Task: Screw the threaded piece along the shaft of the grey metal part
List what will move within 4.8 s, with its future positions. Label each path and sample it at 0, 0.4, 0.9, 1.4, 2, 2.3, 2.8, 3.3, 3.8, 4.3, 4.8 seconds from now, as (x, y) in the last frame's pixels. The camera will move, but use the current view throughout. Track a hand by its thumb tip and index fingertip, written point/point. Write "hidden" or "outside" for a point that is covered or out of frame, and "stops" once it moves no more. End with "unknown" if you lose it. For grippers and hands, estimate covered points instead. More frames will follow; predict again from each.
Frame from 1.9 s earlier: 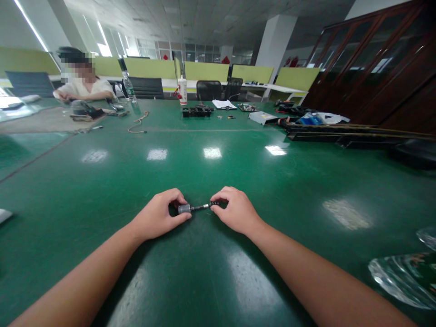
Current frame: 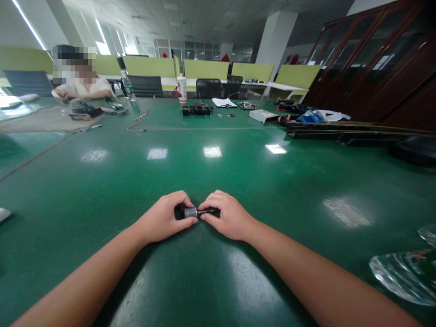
grey metal cylinder with shaft: (191, 213) (191, 213) (190, 213) (189, 213) (188, 210) (188, 209) (185, 206) (184, 207) (191, 213) stops
small black threaded piece: (206, 212) (206, 213) (206, 213) (207, 213) (210, 209) (210, 208) (216, 200) (215, 201) (207, 211) stops
left hand: (195, 218)/(191, 212) (195, 218)/(191, 213) (194, 218)/(190, 212) (192, 217)/(189, 211) (192, 215)/(187, 210) (192, 215)/(187, 210) (190, 211)/(185, 206) (190, 211)/(185, 207) (196, 221)/(189, 212) stops
right hand: (202, 216)/(199, 213) (203, 216)/(199, 213) (206, 215)/(201, 213) (203, 217)/(202, 213) (205, 212)/(202, 209) (206, 211)/(202, 208) (213, 203)/(209, 199) (211, 205)/(206, 202) (204, 215)/(198, 210) stops

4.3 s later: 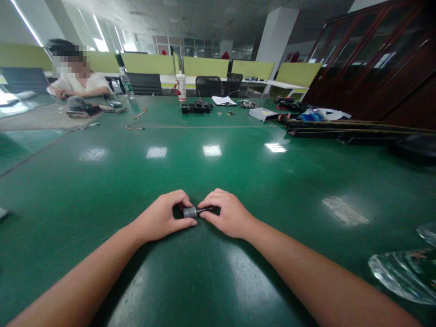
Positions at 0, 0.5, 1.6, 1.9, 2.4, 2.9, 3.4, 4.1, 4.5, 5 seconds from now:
grey metal cylinder with shaft: (190, 212) (191, 212) (190, 211) (190, 211) (190, 211) (190, 211) (190, 211) (189, 208) (186, 205) (183, 202)
small black threaded piece: (206, 210) (205, 210) (205, 211) (205, 211) (206, 210) (206, 210) (206, 211) (210, 205) (212, 202) (216, 198)
left hand: (195, 221)/(188, 212) (194, 221)/(188, 211) (194, 218)/(189, 211) (194, 217)/(189, 212) (194, 218)/(190, 211) (195, 218)/(189, 211) (195, 218)/(190, 211) (194, 215)/(188, 209) (191, 210)/(187, 205) (189, 207)/(184, 203)
right hand: (202, 215)/(198, 212) (202, 216)/(198, 212) (200, 217)/(196, 211) (201, 216)/(198, 212) (203, 215)/(199, 212) (205, 214)/(201, 212) (204, 216)/(202, 212) (206, 210)/(204, 206) (208, 205)/(207, 203) (211, 201)/(210, 199)

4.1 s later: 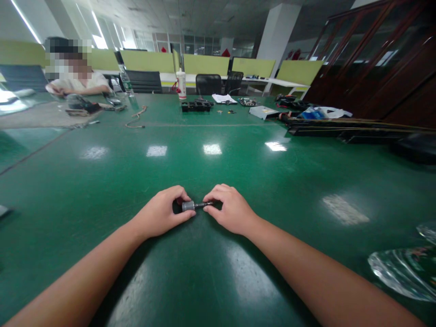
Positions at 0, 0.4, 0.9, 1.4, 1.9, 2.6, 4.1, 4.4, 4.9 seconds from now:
small black threaded piece: (210, 203) (212, 200) (216, 196) (206, 207) stops
left hand: (194, 213)/(188, 207) (191, 208)/(187, 203) (189, 205)/(184, 201) (194, 216)/(189, 208) (196, 217)/(190, 211) (196, 217)/(191, 211) stops
right hand: (206, 208)/(204, 205) (208, 204)/(207, 201) (211, 200)/(210, 197) (203, 211)/(199, 208) (202, 213)/(198, 209) (202, 214)/(198, 210) (205, 213)/(201, 211) stops

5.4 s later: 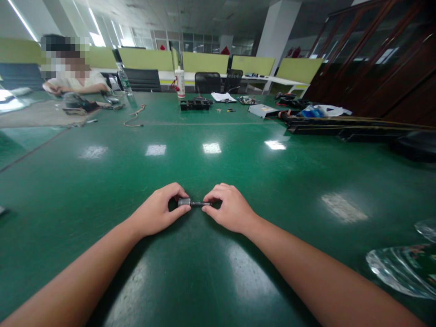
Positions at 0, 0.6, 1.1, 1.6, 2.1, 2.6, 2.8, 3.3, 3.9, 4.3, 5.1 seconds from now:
left hand: (189, 206)/(187, 202) (188, 201)/(184, 198) (189, 208)/(186, 202) (194, 217)/(191, 208) stops
right hand: (204, 209)/(204, 206) (209, 201)/(209, 200) (208, 202)/(204, 197) (203, 209)/(194, 200) (201, 208)/(198, 203) (199, 213)/(196, 209) (199, 213)/(196, 210) (200, 213)/(198, 210) (201, 213)/(198, 210) (201, 212)/(201, 208) (205, 204)/(205, 202)

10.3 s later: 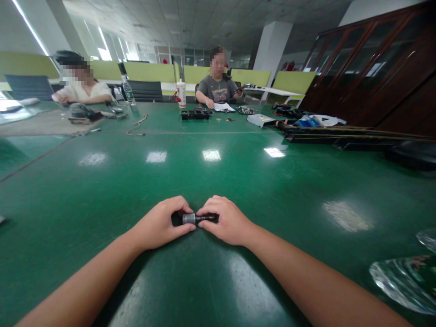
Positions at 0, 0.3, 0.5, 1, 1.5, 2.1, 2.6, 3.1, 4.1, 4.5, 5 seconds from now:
small black threaded piece: (204, 218) (204, 218) (204, 218) (204, 218) (204, 218) (205, 217) (208, 214) (210, 211) (204, 215) stops
right hand: (200, 224)/(196, 219) (200, 224)/(196, 219) (200, 225)/(197, 220) (200, 225)/(198, 220) (200, 223)/(198, 219) (202, 222)/(199, 219) (204, 218)/(201, 215) (207, 213)/(203, 211) (203, 219)/(197, 211) (203, 218)/(197, 217) (200, 222)/(196, 217)

